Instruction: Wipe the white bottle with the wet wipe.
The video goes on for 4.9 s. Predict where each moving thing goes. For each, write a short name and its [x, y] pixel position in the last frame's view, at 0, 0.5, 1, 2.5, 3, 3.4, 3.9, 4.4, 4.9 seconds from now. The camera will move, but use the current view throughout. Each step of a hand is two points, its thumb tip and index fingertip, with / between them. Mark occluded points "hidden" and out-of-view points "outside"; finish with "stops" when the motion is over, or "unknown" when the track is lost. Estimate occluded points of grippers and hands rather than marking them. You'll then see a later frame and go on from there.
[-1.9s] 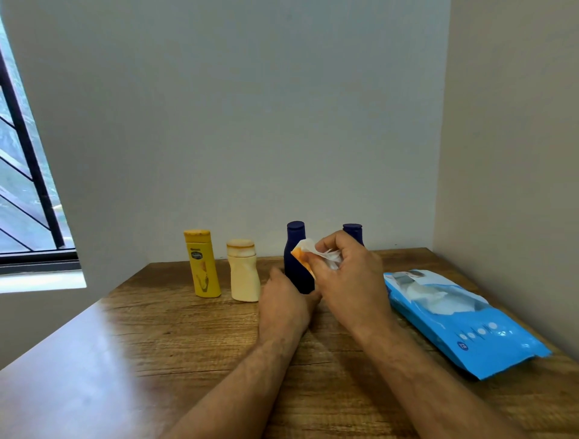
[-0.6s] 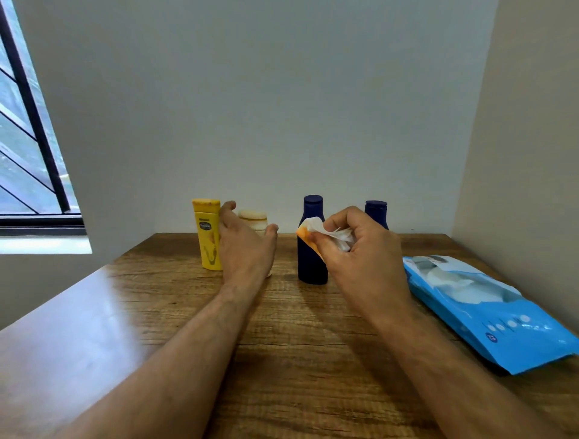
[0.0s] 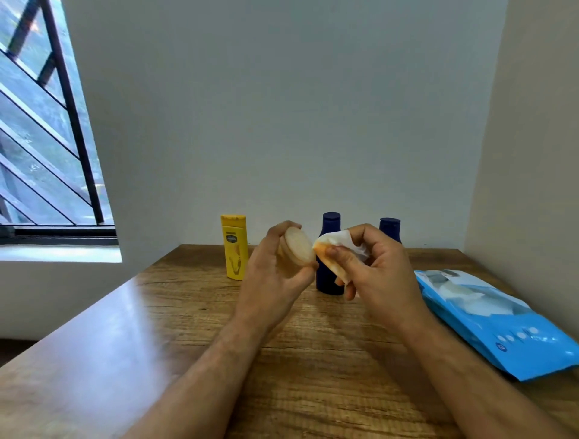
cream-white bottle: [291, 253] [303, 257] [310, 267] [286, 284] [298, 283] [309, 282] [319, 290] [316, 290] [312, 281]
stained white wet wipe: [336, 248] [335, 250] [338, 264] [343, 248] [334, 260] [338, 254] [337, 254] [327, 259] [332, 263]
left hand: [322, 263]/[303, 228] [327, 276]/[314, 231] [335, 286]/[326, 240] [297, 241]/[287, 264] [310, 245]/[313, 255] [299, 239]/[326, 253] [310, 243]/[341, 262] [302, 246]/[337, 259] [288, 245]/[319, 258]
right hand: [327, 246]/[333, 241] [323, 251]/[330, 240] [321, 264]/[329, 258] [332, 244]/[345, 245] [324, 258]/[330, 255] [327, 252]/[334, 249] [327, 251]/[336, 248] [314, 258]/[321, 253] [319, 262]/[326, 261]

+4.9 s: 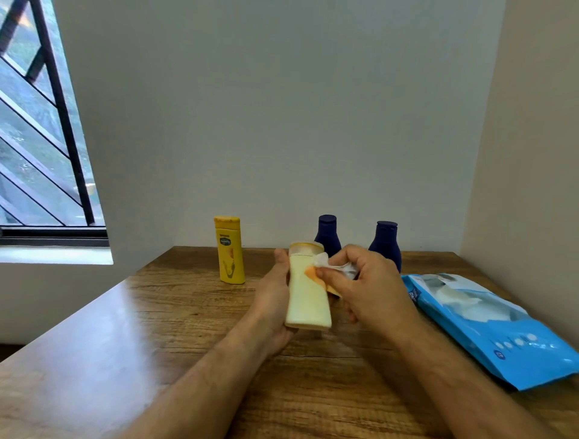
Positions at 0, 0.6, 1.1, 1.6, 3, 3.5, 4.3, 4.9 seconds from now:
cream-white bottle: [308, 286] [307, 281] [300, 276] [302, 276] [304, 276] [306, 276] [312, 283] [318, 286]
stained white wet wipe: [327, 268] [322, 277] [313, 276] [314, 278] [313, 290] [316, 282] [335, 252] [345, 247]
left hand: [283, 249]/[315, 261] [286, 241]/[313, 258] [288, 244]/[313, 256] [291, 249]/[318, 258] [298, 245]/[333, 259] [287, 251]/[317, 259] [298, 254]/[319, 264] [309, 250]/[332, 262]
right hand: [314, 267]/[322, 266] [307, 273]/[315, 268] [301, 274]/[308, 269] [301, 279]/[308, 271] [298, 294]/[307, 288] [304, 280]/[310, 277] [325, 249]/[336, 253] [334, 243]/[343, 246]

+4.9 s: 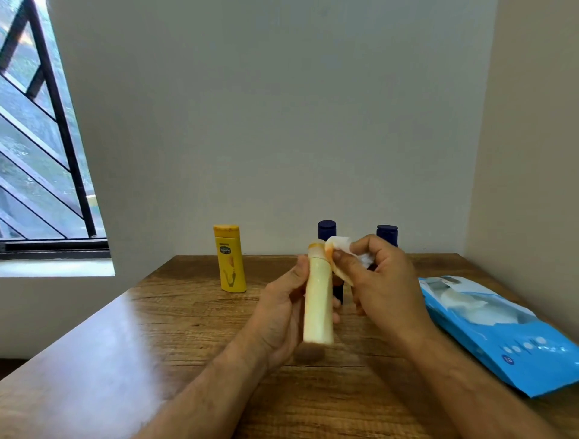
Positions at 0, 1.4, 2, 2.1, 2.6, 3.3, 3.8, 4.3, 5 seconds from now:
cream-white bottle: [318, 293] [314, 270] [312, 288] [312, 286] [312, 280] [294, 258] [302, 262] [303, 263] [306, 262]
stained white wet wipe: [345, 253] [334, 260] [341, 251] [339, 251] [338, 246] [340, 253] [330, 265] [332, 266] [337, 255]
left hand: [309, 257]/[332, 269] [332, 277]/[317, 250] [327, 265]/[328, 254] [340, 282]/[322, 253] [303, 261]/[323, 261] [281, 245]/[275, 229] [300, 250]/[295, 238] [303, 254]/[298, 239] [298, 254]/[298, 241]
right hand: [334, 250]/[342, 252] [332, 260]/[334, 259] [332, 251]/[337, 259] [330, 251]/[332, 258] [333, 246]/[336, 249] [330, 248]/[335, 254] [322, 267]/[326, 266] [318, 267]/[325, 269] [321, 256]/[340, 263]

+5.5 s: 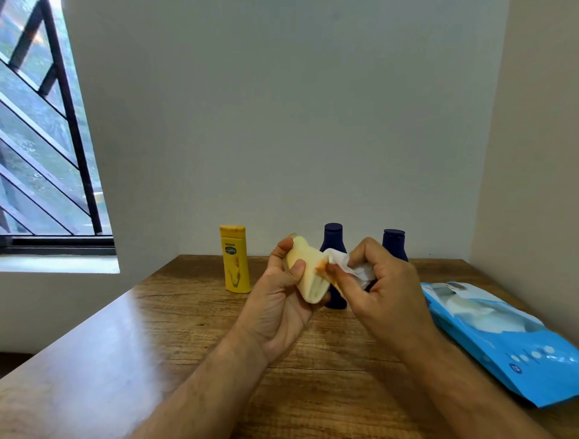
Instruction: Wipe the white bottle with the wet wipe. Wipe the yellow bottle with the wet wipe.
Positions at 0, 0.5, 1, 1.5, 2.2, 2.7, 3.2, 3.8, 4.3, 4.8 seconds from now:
cream-white bottle: [308, 268] [304, 270] [311, 277] [304, 269] [285, 273] stops
stained white wet wipe: [343, 266] [329, 281] [323, 284] [331, 293] stops
left hand: [310, 266]/[302, 235] [298, 265]/[302, 244] [315, 269]/[330, 264] [279, 269]/[317, 256] [301, 286]/[271, 267] [305, 288]/[269, 273] [308, 293]/[265, 273] [246, 279]/[214, 261] [257, 260]/[211, 248] [257, 260]/[227, 252]
right hand: [323, 266]/[343, 272] [310, 285]/[322, 281] [307, 289]/[319, 284] [314, 297]/[319, 294] [320, 294]/[319, 287] stops

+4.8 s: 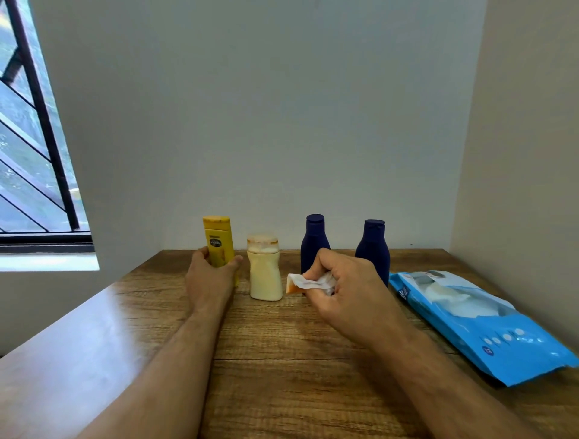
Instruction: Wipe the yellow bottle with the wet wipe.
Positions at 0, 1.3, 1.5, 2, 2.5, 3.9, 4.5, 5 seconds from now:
yellow lotion bottle: [220, 251] [299, 251] [307, 254] [302, 246] [310, 257] [311, 263] [311, 254] [320, 253]
stained white wet wipe: [310, 283] [344, 241] [336, 244] [318, 278] [312, 280] [344, 238] [345, 240] [330, 250]
left hand: [240, 253]/[209, 246] [325, 266]/[317, 236] [334, 275]/[321, 235] [278, 226]/[311, 227] [295, 238]/[322, 236] [315, 246]/[322, 240] [320, 243]/[315, 224] [300, 233]/[319, 222]
right hand: [301, 285]/[300, 279] [340, 232]/[339, 234] [322, 243]/[329, 243] [304, 279]/[311, 276] [295, 278]/[311, 281] [331, 232]/[348, 247] [331, 233]/[345, 245] [316, 243]/[332, 252]

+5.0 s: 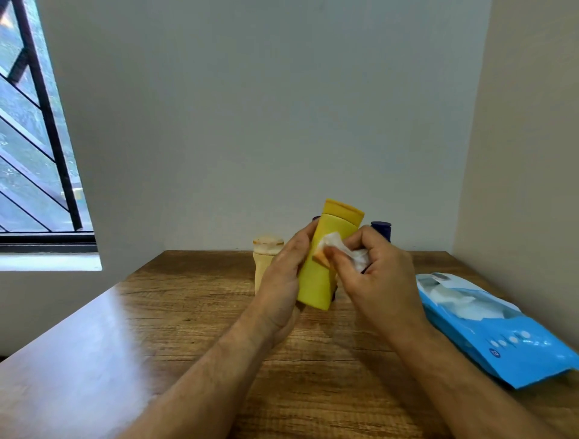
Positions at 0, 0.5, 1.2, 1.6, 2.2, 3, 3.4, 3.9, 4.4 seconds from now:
yellow lotion bottle: [327, 255] [326, 267] [305, 247] [328, 262] [331, 266] [315, 255] [322, 267] [334, 266] [330, 270]
stained white wet wipe: [338, 252] [334, 255] [341, 262] [353, 236] [361, 236] [324, 280] [343, 237] [350, 233] [343, 237]
left hand: [307, 235]/[325, 224] [312, 243]/[351, 254] [280, 232]/[316, 237] [314, 237]/[334, 244] [318, 244]/[339, 244] [301, 228]/[316, 233] [310, 243]/[328, 244] [323, 235]/[351, 254] [316, 233]/[352, 263]
right hand: [324, 244]/[340, 254] [319, 252]/[337, 260] [322, 264]/[340, 269] [340, 229]/[359, 240] [347, 228]/[362, 237] [309, 279]/[314, 275] [336, 236]/[350, 240] [341, 227]/[355, 237] [333, 229]/[348, 241]

